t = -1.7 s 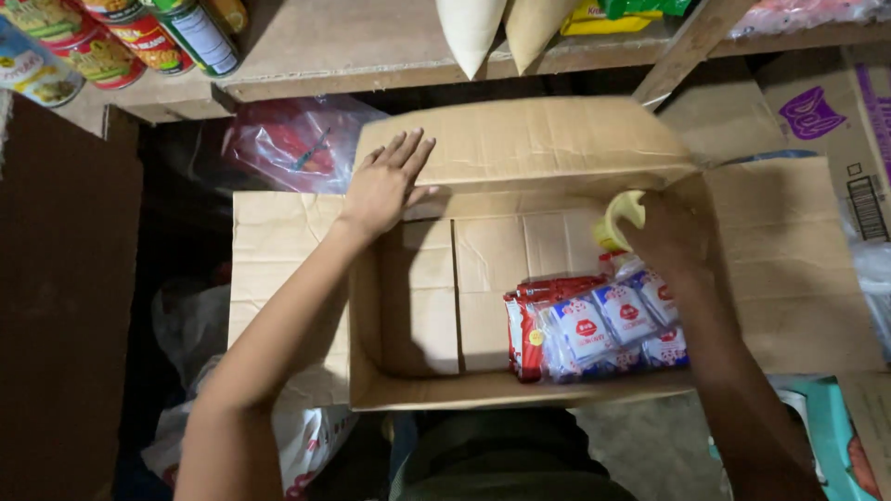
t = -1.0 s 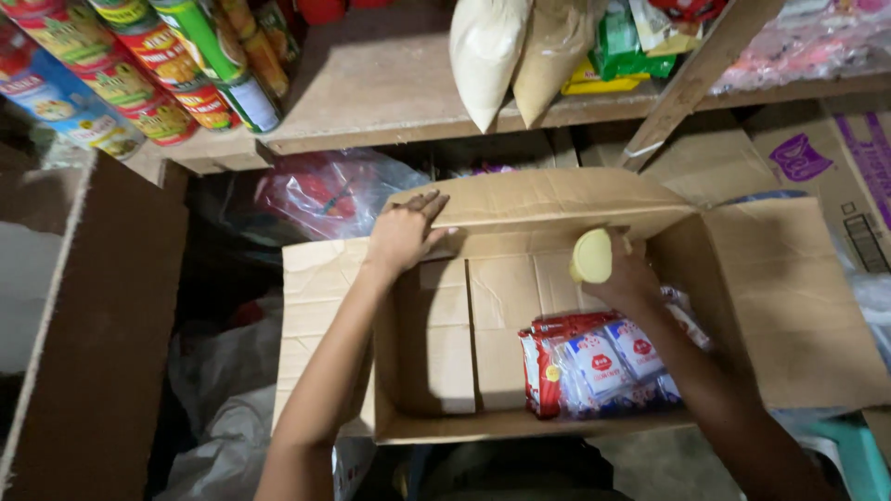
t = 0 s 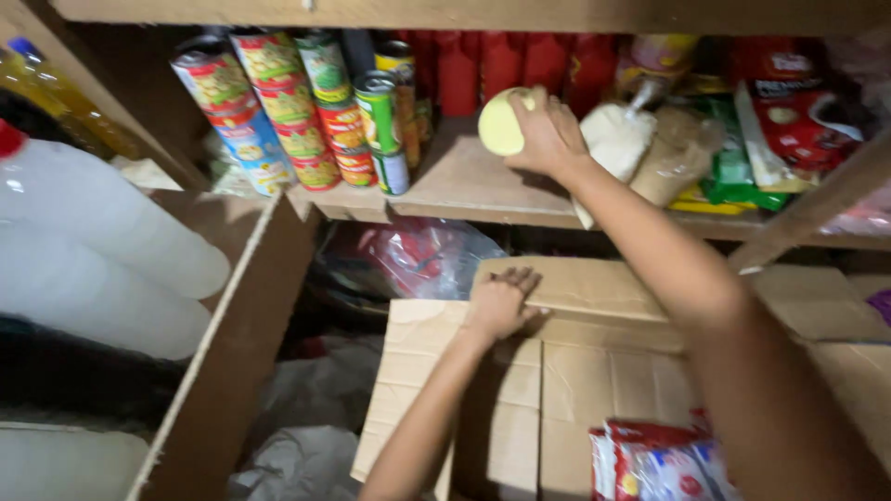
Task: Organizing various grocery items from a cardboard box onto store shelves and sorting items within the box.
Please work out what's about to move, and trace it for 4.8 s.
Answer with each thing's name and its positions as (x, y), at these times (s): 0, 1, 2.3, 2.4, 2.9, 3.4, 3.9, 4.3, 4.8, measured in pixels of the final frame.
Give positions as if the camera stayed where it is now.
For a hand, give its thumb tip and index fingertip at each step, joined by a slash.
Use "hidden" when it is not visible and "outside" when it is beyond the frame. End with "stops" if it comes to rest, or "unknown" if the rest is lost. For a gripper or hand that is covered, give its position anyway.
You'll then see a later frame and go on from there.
small yellow tub: (507, 121) (561, 114) hidden hidden hidden hidden hidden (558, 126) (558, 126)
pack of blue and white sachets: (682, 476) (682, 476) outside outside (737, 451) (832, 467) (822, 481) (744, 459) (652, 375)
pack of blue and white sachets: outside outside outside outside outside outside outside (700, 426) hidden
left hand: (546, 312)/(536, 275) (539, 313)/(534, 273) (537, 313)/(533, 272) (536, 313)/(533, 271) (578, 363)/(602, 339) outside/(707, 471) outside/(693, 492) (696, 426)/(683, 404) (655, 389)/(637, 358)
right hand: (512, 162)/(515, 101) (555, 130)/(556, 111) outside/(700, 469) outside/(703, 486) (770, 494)/(758, 448) (850, 474)/(857, 448) (862, 492)/(838, 453) (776, 466)/(767, 437) (725, 433)/(726, 405)

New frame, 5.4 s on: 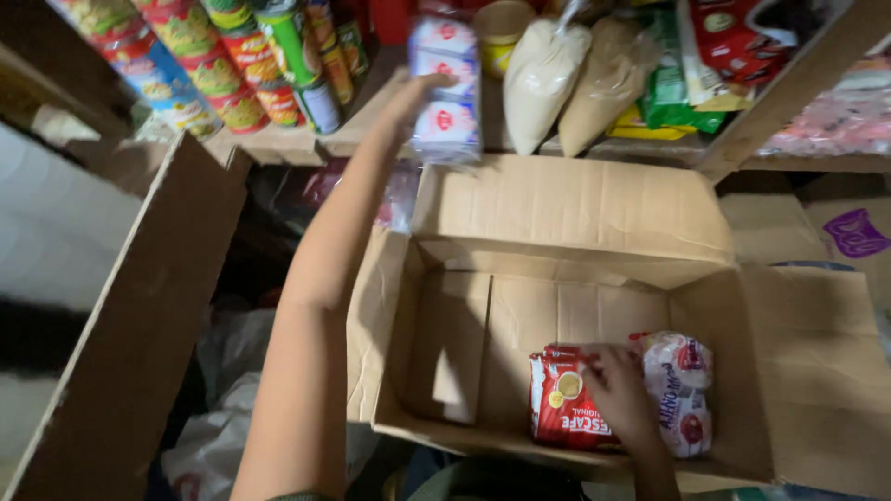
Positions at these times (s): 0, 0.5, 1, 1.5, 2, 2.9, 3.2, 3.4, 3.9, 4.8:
pack of blue and white sachets: (445, 84) (454, 72) (665, 247) (537, 131) (366, 34) (343, 86) (361, 80) stops
red Nescafe sachet bundle: (571, 398) (571, 398) (571, 398) (571, 398) (571, 398) (571, 398) (571, 398) (571, 398) (578, 390) (565, 317)
left hand: (454, 80)/(459, 82) (413, 80)/(419, 81) (565, 255)/(572, 244) (456, 148)/(453, 132) (390, 66)/(383, 57) (385, 76)/(371, 56) unknown
right hand: (583, 363)/(588, 352) (592, 364)/(598, 355) (622, 358)/(623, 331) (612, 374)/(609, 361) (628, 369)/(622, 360) (644, 363)/(639, 357) (629, 357)/(630, 335) (595, 372)/(584, 322) (590, 393)/(583, 346) (584, 308)/(564, 268)

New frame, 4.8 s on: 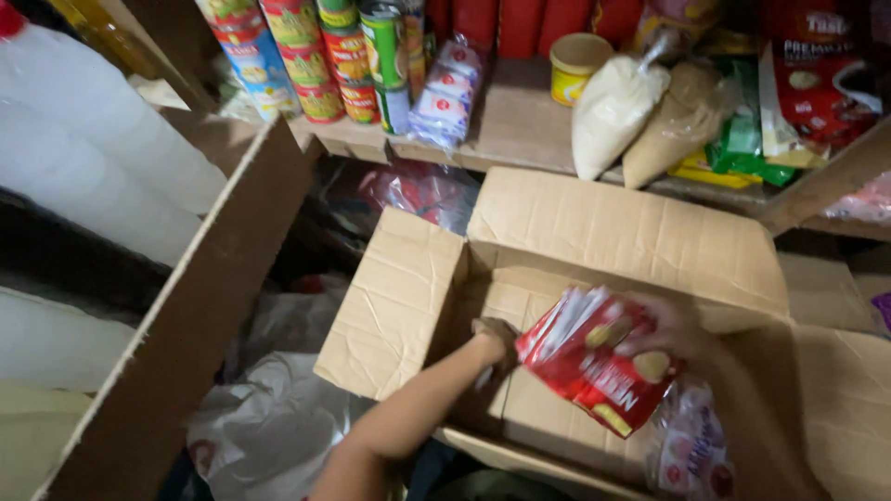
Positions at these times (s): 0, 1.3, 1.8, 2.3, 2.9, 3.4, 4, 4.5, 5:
red Nescafe sachet bundle: (601, 359) (520, 94) (515, 68) (532, 58) (573, 35) stops
clear Ajinomoto packet bundle: (693, 443) (693, 443) (693, 443) (693, 443) (693, 443) (688, 451) (606, 351) (503, 125) (465, 47)
left hand: (500, 379)/(510, 351) (520, 389)/(509, 350) (523, 385)/(509, 350) (526, 384)/(514, 356) (522, 377)/(509, 366) (532, 381)/(514, 359) (572, 396)/(600, 341) (477, 156)/(484, 137) (456, 43)/(441, 43)
right hand: (622, 352)/(605, 310) (535, 93)/(553, 80) (524, 63)/(557, 41) (499, 103)/(498, 94) (636, 293)/(627, 271) (697, 431)/(691, 377) (631, 370)/(634, 340) (664, 403)/(680, 368) (663, 425)/(681, 388)

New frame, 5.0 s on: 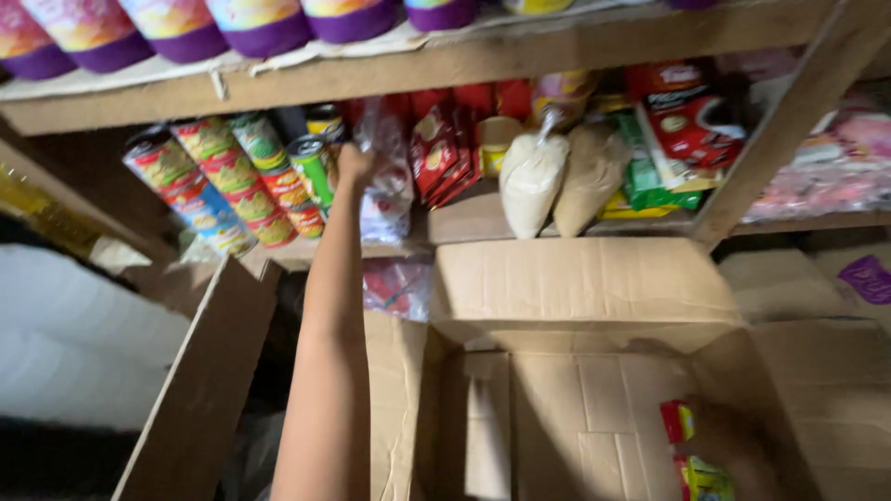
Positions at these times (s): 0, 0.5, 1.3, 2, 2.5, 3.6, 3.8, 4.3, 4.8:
clear Ajinomoto packet bundle: (383, 153) (375, 162) (346, 171) stops
red seasoning sachet strip: (679, 443) (679, 443) (554, 391) (465, 282) (457, 220) (405, 121) (414, 179) stops
yellow Magic Sarap packet: (706, 477) (706, 477) (614, 410) (636, 424) (647, 442) (680, 441) (663, 431) (611, 361) (425, 114)
left hand: (376, 150)/(365, 153) (385, 152)/(371, 143) (553, 397)/(548, 354) (453, 268)/(485, 274) (405, 193)/(464, 203) (419, 126)/(382, 99) (484, 181)/(480, 150) (570, 365)/(581, 350) (411, 121)/(393, 121)
right hand: (675, 452)/(679, 407) (668, 433)/(674, 391) (611, 368)/(609, 329) (654, 385)/(653, 365) (660, 405)/(658, 385) (678, 405)/(680, 388) (669, 397)/(668, 380) (665, 370)/(672, 335) unknown

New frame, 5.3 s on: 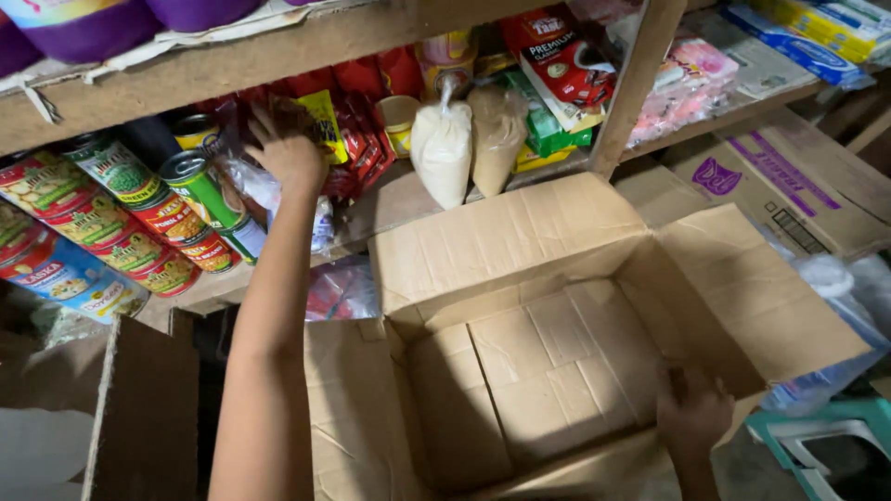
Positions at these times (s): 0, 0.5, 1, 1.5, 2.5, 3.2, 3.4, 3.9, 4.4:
knotted plastic bag with blue contents: (824, 327) (824, 327) (824, 327) (824, 327) (824, 327) (824, 327) (825, 314) (817, 317) (772, 326)
left hand: (307, 135)/(282, 105) (418, 271)/(415, 212) outside/(568, 493) outside outside/(831, 479) (865, 425)/(833, 399) outside/(886, 368) (828, 326)/(811, 287) (678, 298)/(636, 284)
right hand: (660, 368)/(674, 375) (639, 391)/(653, 379) (699, 400)/(691, 389) (835, 345)/(834, 341) outside (852, 320)/(835, 288) (827, 321)/(811, 286) (799, 311)/(795, 293) (767, 315)/(760, 296)

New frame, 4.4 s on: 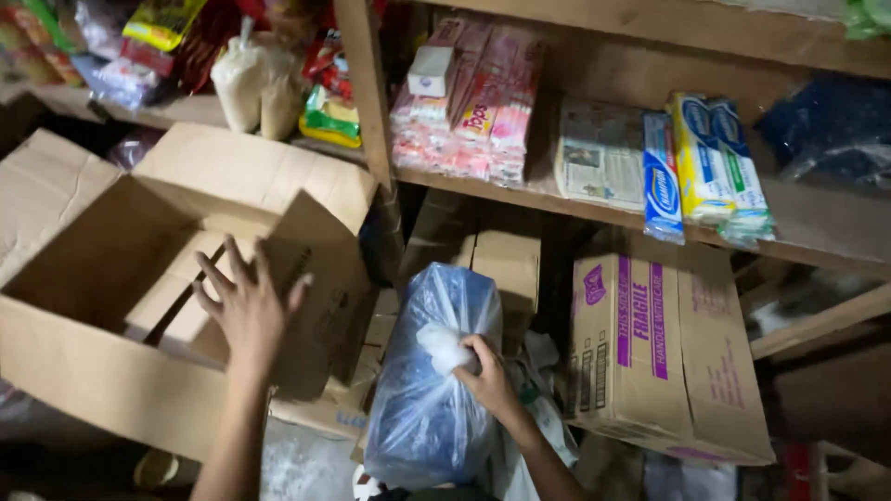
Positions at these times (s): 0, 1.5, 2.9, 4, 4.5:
left hand: (304, 280)/(255, 243) (447, 368)/(446, 350) (449, 355)/(451, 344) (477, 390)/(464, 343) (474, 367)/(470, 346)
right hand: (455, 371)/(463, 353) (457, 381)/(463, 365) (470, 365)/(462, 347) (538, 368)/(540, 339) (495, 337)/(503, 294)

